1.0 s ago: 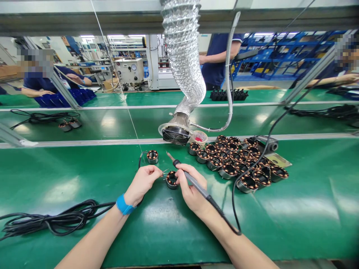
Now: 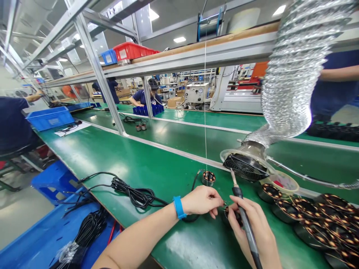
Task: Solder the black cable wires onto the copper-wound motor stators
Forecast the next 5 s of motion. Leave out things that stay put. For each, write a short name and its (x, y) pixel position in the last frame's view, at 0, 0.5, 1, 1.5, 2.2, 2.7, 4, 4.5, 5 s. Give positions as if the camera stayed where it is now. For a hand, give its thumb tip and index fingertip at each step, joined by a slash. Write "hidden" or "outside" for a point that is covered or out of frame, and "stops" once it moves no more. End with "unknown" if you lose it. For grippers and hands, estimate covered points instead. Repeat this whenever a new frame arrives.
grey soldering iron: (243, 214) (242, 218) (249, 217) (253, 223) (294, 259) (288, 255) (294, 259) (275, 240) (246, 220)
copper-wound motor stator: (230, 214) (233, 216) (230, 215) (235, 219) stops
coiled black cable: (136, 195) (137, 196) (137, 196) (144, 199) stops
right hand: (232, 209)/(231, 197) (228, 211)/(229, 199) (237, 208)/(237, 199) (240, 213)/(241, 202) (274, 235)/(258, 236) (269, 231)/(254, 232) (275, 233)/(257, 231) (261, 221)/(250, 215) (229, 219)/(238, 196)

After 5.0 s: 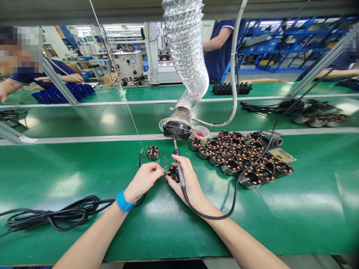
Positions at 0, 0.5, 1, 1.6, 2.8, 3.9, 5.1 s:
grey soldering iron: (180, 171) (179, 171) (181, 169) (180, 171) (179, 173) (192, 176) (191, 160)
copper-wound motor stator: (173, 174) (173, 174) (174, 175) (175, 173) hidden (170, 168) (166, 101)
coiled black cable: (66, 214) (65, 215) (64, 215) (64, 216) (60, 214) (55, 225) (90, 166)
left hand: (163, 171)/(162, 176) (165, 168)/(161, 175) (165, 167)/(160, 174) (170, 171)/(166, 174) (168, 167)/(168, 174) (153, 155)/(156, 157) (167, 113)/(163, 113)
right hand: (170, 177)/(172, 156) (171, 178)/(170, 159) (170, 177)/(173, 158) (174, 176)/(172, 158) (172, 172)/(169, 165) (184, 169)/(182, 161) (191, 167)/(187, 162)

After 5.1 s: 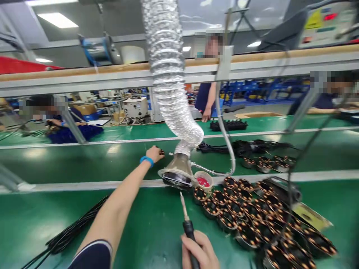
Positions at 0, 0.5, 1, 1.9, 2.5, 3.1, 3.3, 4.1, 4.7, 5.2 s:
grey soldering iron: (189, 232) (186, 233) (183, 255) (168, 244) (163, 241) (158, 237) (150, 208) (144, 196) (147, 199) (149, 201)
copper-wound motor stator: (161, 153) (59, 179) stops
coiled black cable: (70, 233) (97, 208) (88, 188) outside stops
left hand: (165, 156)/(160, 156) (128, 164)/(121, 171) (80, 188)/(81, 182) (102, 193)/(104, 196) stops
right hand: (189, 243)/(183, 238) (181, 246)/(179, 236) (177, 249)/(171, 242) (155, 242)/(154, 231) (151, 242)/(150, 231) (146, 237)/(146, 226) (140, 209)/(140, 201) (136, 198)/(136, 192) (139, 200)/(140, 196) (139, 201)/(140, 196)

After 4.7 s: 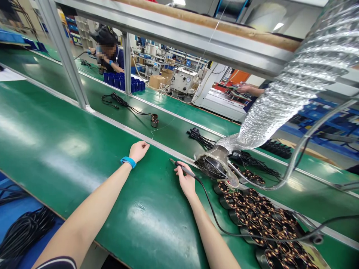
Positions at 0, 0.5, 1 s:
grey soldering iron: (185, 169) (187, 171) (210, 198)
right hand: (179, 166)/(177, 163) (180, 167)/(179, 164) (204, 192)/(201, 186)

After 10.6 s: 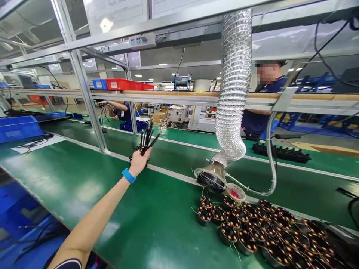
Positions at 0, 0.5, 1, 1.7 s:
tied bundle of black cables: (139, 155) (161, 227) (163, 228) (156, 238)
left hand: (150, 148)/(148, 157) outside (168, 207)/(167, 210) (157, 228)/(159, 230)

